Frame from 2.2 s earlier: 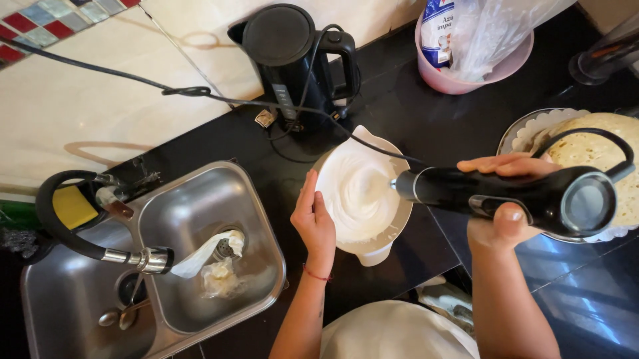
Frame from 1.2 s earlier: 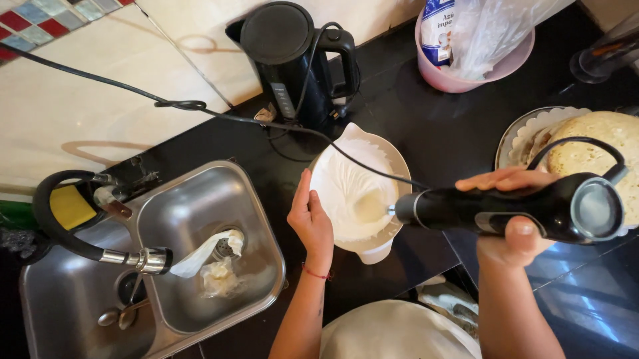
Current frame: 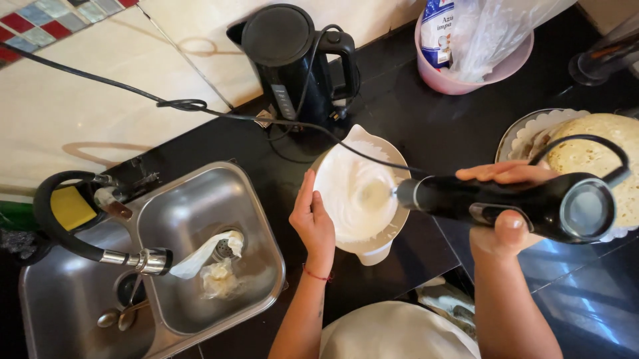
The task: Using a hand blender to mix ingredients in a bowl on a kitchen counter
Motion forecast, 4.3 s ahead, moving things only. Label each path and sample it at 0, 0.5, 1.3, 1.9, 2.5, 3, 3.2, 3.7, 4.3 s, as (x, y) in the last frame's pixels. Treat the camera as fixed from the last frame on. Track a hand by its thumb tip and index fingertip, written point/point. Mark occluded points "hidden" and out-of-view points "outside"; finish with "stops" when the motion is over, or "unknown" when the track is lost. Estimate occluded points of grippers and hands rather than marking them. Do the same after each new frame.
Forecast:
black hand blender: (499, 202) (504, 196) (508, 195) (488, 212) (497, 209) (511, 206) (511, 206) (503, 209) (489, 216)
right hand: (506, 215)/(505, 177) (524, 206)/(516, 170) (524, 198)/(511, 170) (504, 222)/(488, 188) (496, 223)/(495, 183) (516, 226)/(520, 182) (519, 227)/(519, 181) (509, 220)/(499, 185) (498, 230)/(484, 192)

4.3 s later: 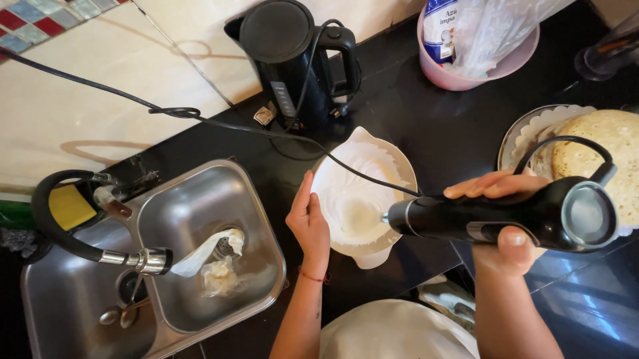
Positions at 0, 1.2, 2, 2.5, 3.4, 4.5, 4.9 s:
black hand blender: (496, 217) (494, 220) (504, 221) (516, 213) (519, 208) stops
right hand: (506, 232)/(490, 193) (535, 243)/(509, 196) (507, 238)/(500, 198) (515, 239)/(519, 189) (528, 218)/(520, 183) (526, 225)/(527, 183) (535, 232)/(532, 179)

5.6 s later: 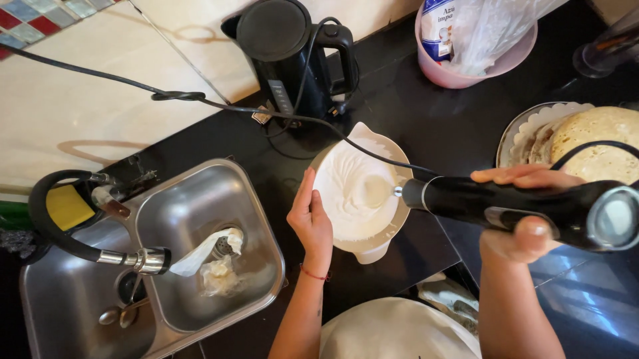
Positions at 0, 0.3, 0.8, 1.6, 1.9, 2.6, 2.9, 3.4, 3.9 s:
black hand blender: (519, 204) (520, 205) (512, 213) (512, 216) (501, 217) (504, 213) stops
right hand: (528, 224)/(526, 180) (532, 223)/(531, 181) (527, 227)/(517, 190) (520, 236)/(517, 193) (529, 230)/(509, 193) (515, 229)/(507, 190) (541, 226)/(511, 189) (499, 225)/(501, 186) (534, 254)/(528, 194)

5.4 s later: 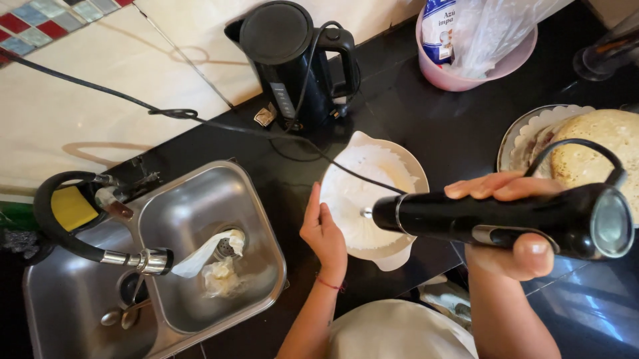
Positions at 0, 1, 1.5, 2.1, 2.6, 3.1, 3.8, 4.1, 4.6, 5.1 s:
black hand blender: (496, 218) (511, 216) (516, 205) (508, 212) (506, 216) (499, 222) (499, 220) (507, 222) stops
white mixing bowl of cream: (374, 199) (355, 195) (356, 196) (356, 197) (360, 196) stops
left hand: (322, 206)/(316, 186) (313, 202)/(310, 183) (310, 201)/(310, 182) (305, 204)/(297, 172) (313, 211)/(306, 177) (317, 209)/(312, 179) stops
right hand: (530, 239)/(501, 194) (526, 228)/(519, 192) (541, 228)/(537, 181) (525, 222)/(514, 186) (522, 230)/(510, 192) (513, 238)/(502, 198) (537, 233)/(512, 197) (514, 241)/(512, 198) (519, 243)/(515, 200) (528, 244)/(525, 198)

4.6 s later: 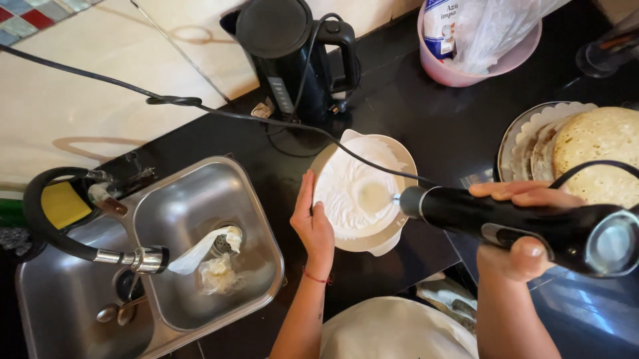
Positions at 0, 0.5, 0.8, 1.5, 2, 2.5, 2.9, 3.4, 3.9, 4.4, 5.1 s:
black hand blender: (516, 220) (520, 219) (523, 216) (518, 215) (518, 221) (517, 224) (514, 225) (523, 224) (523, 223) (525, 219) (528, 213)
right hand: (529, 243)/(523, 197) (539, 244)/(534, 196) (543, 248)/(544, 194) (528, 237)/(527, 191) (531, 242)/(525, 196) (529, 244)/(519, 200) (533, 243)/(516, 201) (539, 255)/(534, 201) (534, 244)/(532, 199) (538, 242)/(536, 194) (541, 232)/(541, 188)

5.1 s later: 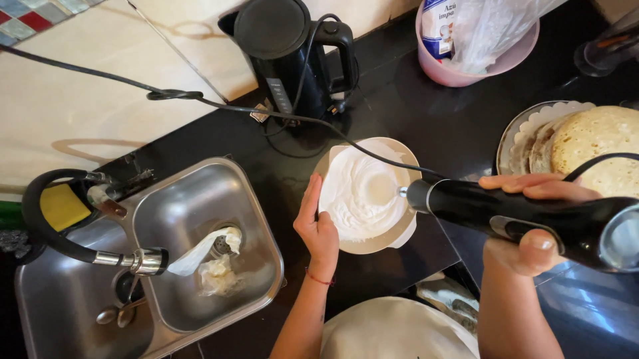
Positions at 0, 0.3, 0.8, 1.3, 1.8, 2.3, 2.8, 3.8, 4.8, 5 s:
black hand blender: (526, 213) (529, 217) (529, 214) (523, 218) (520, 222) (517, 225) (521, 221) (507, 222) (522, 215) (527, 213)
right hand: (539, 233)/(539, 189) (546, 244)/(543, 193) (553, 244)/(550, 189) (538, 237)/(531, 195) (535, 243)/(527, 197) (529, 247)/(523, 200) (536, 237)/(527, 198) (541, 243)/(517, 200) (537, 231)/(530, 191) (547, 229)/(542, 190)

